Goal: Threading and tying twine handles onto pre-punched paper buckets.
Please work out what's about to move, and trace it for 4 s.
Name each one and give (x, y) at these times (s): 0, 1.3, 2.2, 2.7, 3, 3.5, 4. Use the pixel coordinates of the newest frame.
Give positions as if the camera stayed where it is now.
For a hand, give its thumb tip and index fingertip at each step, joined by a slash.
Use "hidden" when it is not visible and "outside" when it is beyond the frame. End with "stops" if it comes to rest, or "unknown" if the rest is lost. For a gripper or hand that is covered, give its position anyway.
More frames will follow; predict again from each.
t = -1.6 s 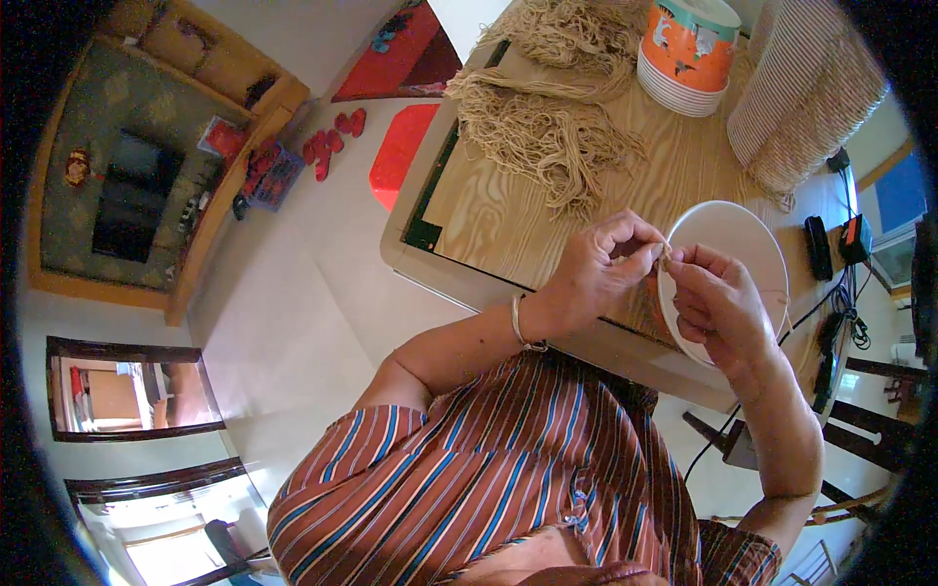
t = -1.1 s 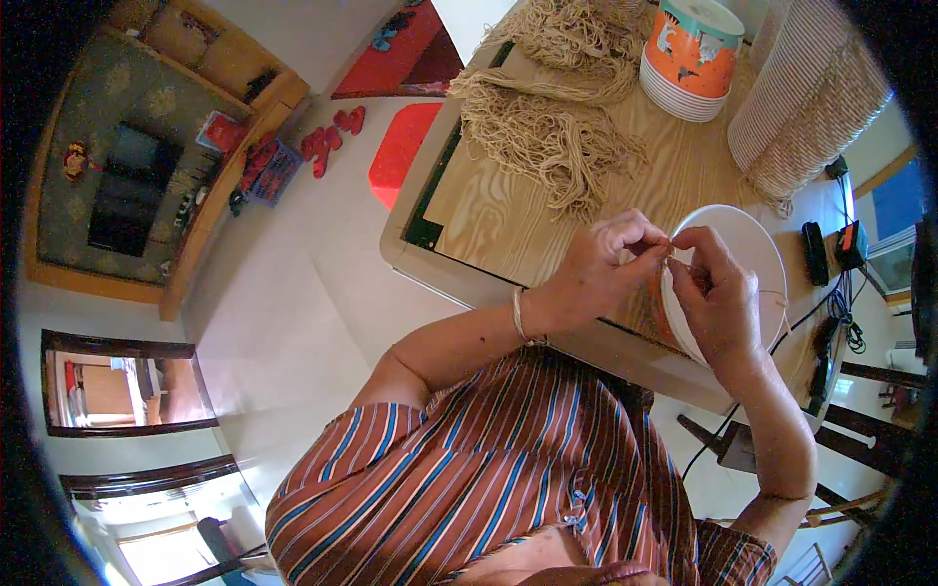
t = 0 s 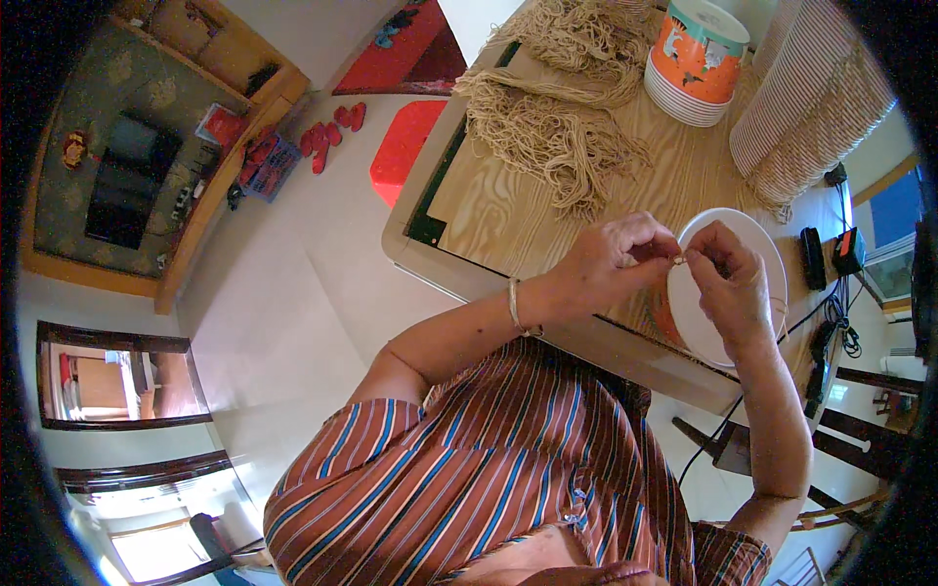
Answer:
left hand: (667, 267)/(672, 251) (660, 273)/(657, 260) (657, 273)/(660, 257) (654, 269)/(654, 257) (658, 270)/(658, 254) (654, 281)/(651, 273) (651, 263)/(652, 245)
right hand: (692, 257)/(693, 259) (688, 259)/(689, 266) (690, 260)/(689, 267) (683, 258)/(683, 264) (680, 255)/(682, 262) (684, 250)/(686, 257) (699, 241)/(693, 226)

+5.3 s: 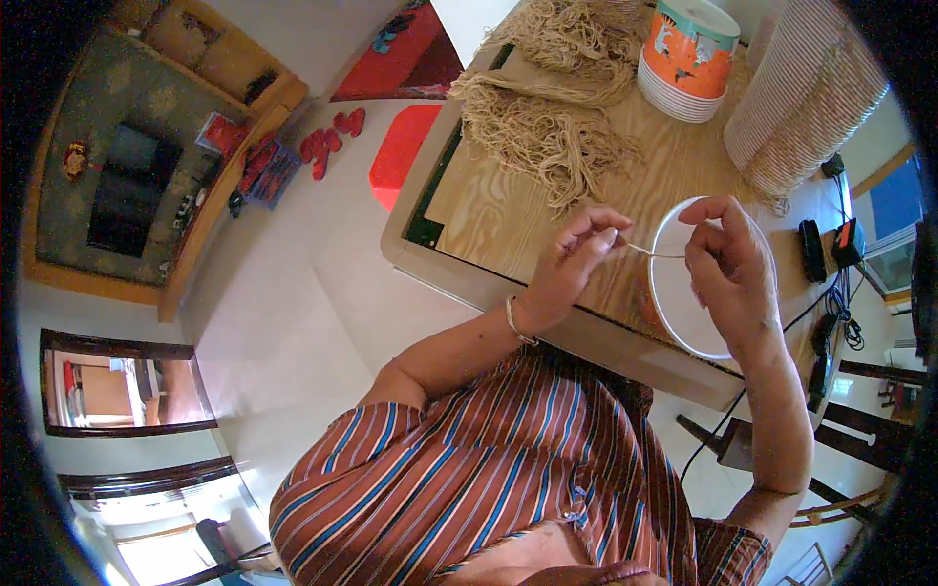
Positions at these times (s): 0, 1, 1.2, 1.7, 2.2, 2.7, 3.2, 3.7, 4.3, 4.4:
orange printed paper bucket: (708, 278) (707, 295) (706, 290) (695, 307) (690, 306) (689, 327) (685, 318) (795, 145) hidden hidden
left hand: (612, 236)/(625, 228) (633, 264)/(649, 249) (643, 266)/(645, 258) (643, 249)/(639, 243) (645, 233)/(644, 241) (638, 246)/(643, 241) (639, 266)/(634, 258) (715, 126)/(716, 98) unknown
right hand: (693, 253)/(689, 222) (689, 254)/(686, 231) (687, 254)/(689, 232) (764, 237)/(765, 245) (720, 268)/(706, 264) (771, 326)/(772, 343) (732, 366)/(724, 383) (844, 215)/(837, 211) unknown

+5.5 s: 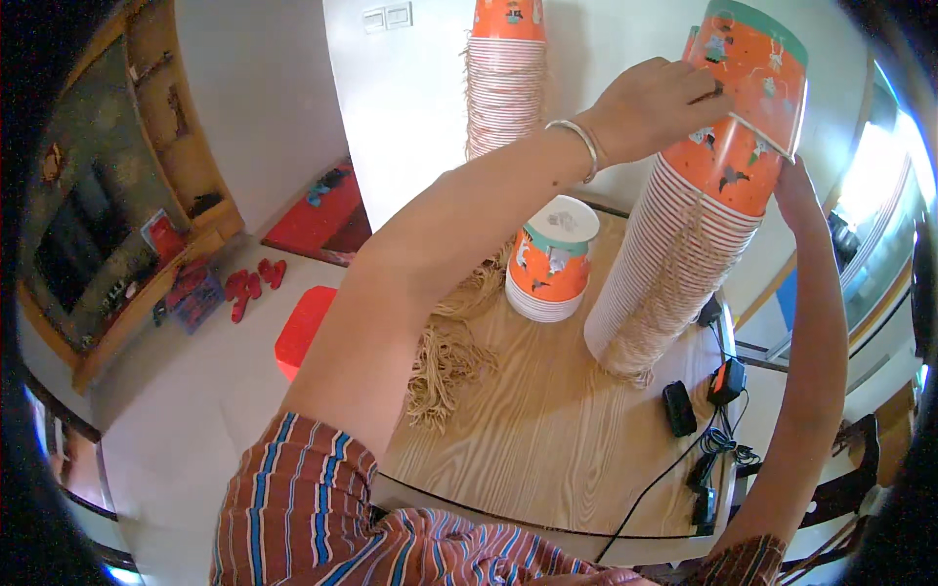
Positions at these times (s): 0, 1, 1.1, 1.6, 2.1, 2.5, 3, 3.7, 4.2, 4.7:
orange printed paper bucket: (747, 81) (736, 127) (737, 130) (737, 135) (736, 138) (736, 137) (737, 134) (740, 142) (724, 165) (724, 165)
piece of tan twine: (762, 136) (708, 198) (708, 201) (703, 203) (704, 203) (703, 204) hidden hidden hidden hidden
left hand: (702, 118)/(725, 109) (689, 180)/(712, 173) (691, 181)/(710, 174) (686, 189)/(701, 182) (682, 195)/(699, 185) (687, 193)/(699, 186) (672, 142)/(674, 126) (679, 148)/(678, 125) (588, 236)/(562, 168) (588, 230)/(567, 163)
right hand: (768, 155)/(761, 142) (759, 172)/(752, 156) (762, 172)/(753, 157) (764, 168)/(746, 159) (755, 175)/(743, 166) (760, 173)/(743, 164) (760, 184)/(754, 170) (788, 223)/(786, 204) (557, 399)/(556, 393) (547, 343)/(549, 331)

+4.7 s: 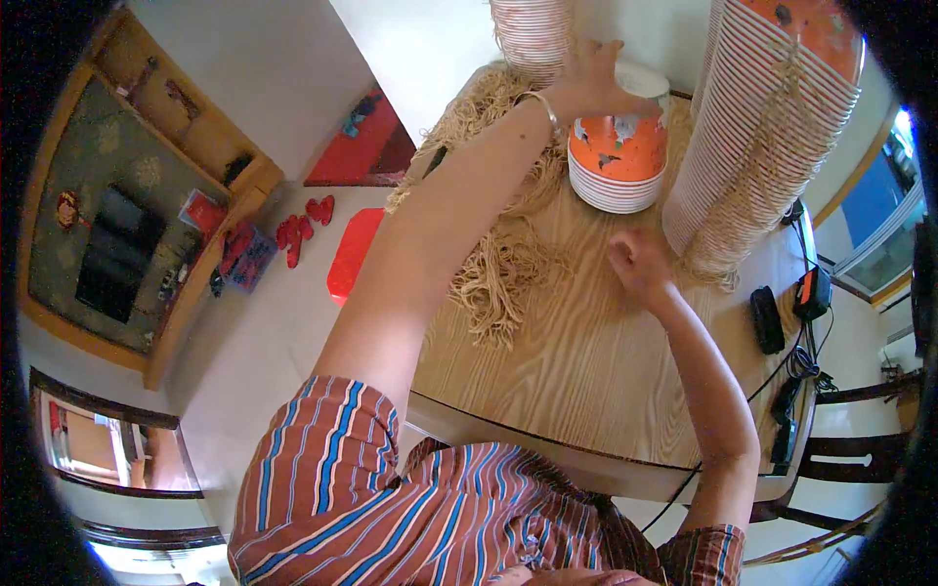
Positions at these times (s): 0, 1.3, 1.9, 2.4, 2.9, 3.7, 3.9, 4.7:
orange printed paper bucket: (620, 129) (543, 234) (676, 369) (644, 367) (629, 383) (627, 403) stops
left hand: (649, 117)/(613, 46) (460, 176)/(510, 167) (476, 326)/(494, 324) (487, 335)/(486, 326) (523, 337)/(516, 328) (511, 321)/(501, 321) (515, 311)/(507, 313) (519, 300)/(519, 305)
right hand: (610, 254)/(611, 240) (654, 226)/(663, 180) (724, 292)/(721, 262) (685, 312)/(689, 289) (693, 306)/(696, 301) (672, 287)/(672, 288) (647, 275)/(643, 273) (543, 310)/(542, 309)

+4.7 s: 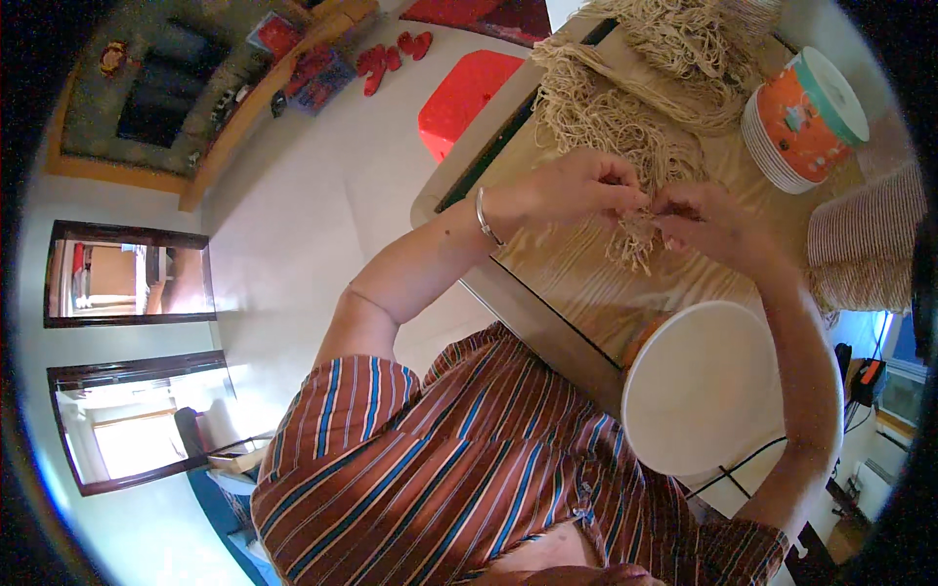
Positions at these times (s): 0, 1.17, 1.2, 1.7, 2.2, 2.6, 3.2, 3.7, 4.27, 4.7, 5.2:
orange printed paper bucket: (702, 387) (702, 387) (702, 387) (702, 387) (702, 387) (702, 387) (702, 387) (702, 387) (696, 393) (693, 410) (693, 410)
piece of tan twine: (649, 209) (680, 185) (683, 187) (716, 209) (835, 253) (799, 270) (821, 316) (805, 331) (741, 372) (756, 386) (725, 363)
left hand: (640, 206)/(634, 210) (670, 184)/(646, 200) (674, 187)/(651, 204) (676, 217)/(686, 210) (667, 233)/(666, 226) (716, 219)/(722, 187) (751, 327)/(748, 335) (781, 354)/(782, 358) (711, 342)/(717, 345) (720, 351)/(724, 353) (710, 357)/(714, 361)
right hand: (659, 229)/(658, 226) (699, 209)/(685, 136) (691, 206)/(678, 118) (723, 205)/(701, 225) unknown

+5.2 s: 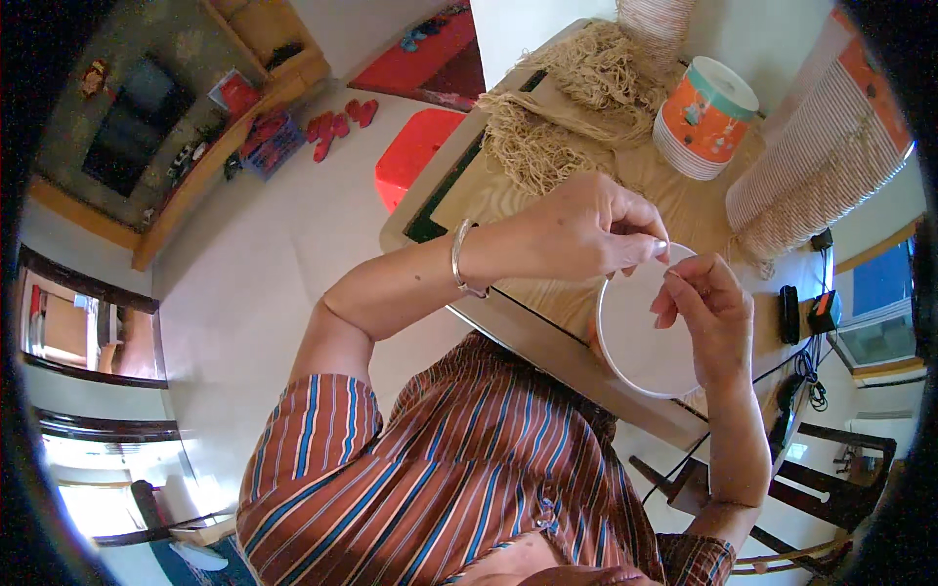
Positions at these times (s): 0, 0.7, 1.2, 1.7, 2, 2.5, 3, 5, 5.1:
piece of tan twine: (667, 264) (690, 290) (675, 283) (679, 277) (689, 273) (684, 276) (678, 286) (658, 290) (658, 291)
left hand: (651, 250)/(657, 261) (694, 300)/(661, 285) (688, 275)/(679, 283) (674, 271)/(671, 266) (666, 270)/(666, 263) (654, 216)/(648, 225) (672, 276)/(649, 284) (642, 297)/(649, 284) (642, 298)/(649, 284)
right hand: (668, 282)/(673, 271) (674, 296)/(678, 285) (674, 292)/(680, 279) (684, 284)/(681, 286) (699, 288)/(697, 296) (705, 288)/(692, 308) (690, 299)/(689, 305) (663, 308)/(662, 302) (662, 308)/(662, 303)

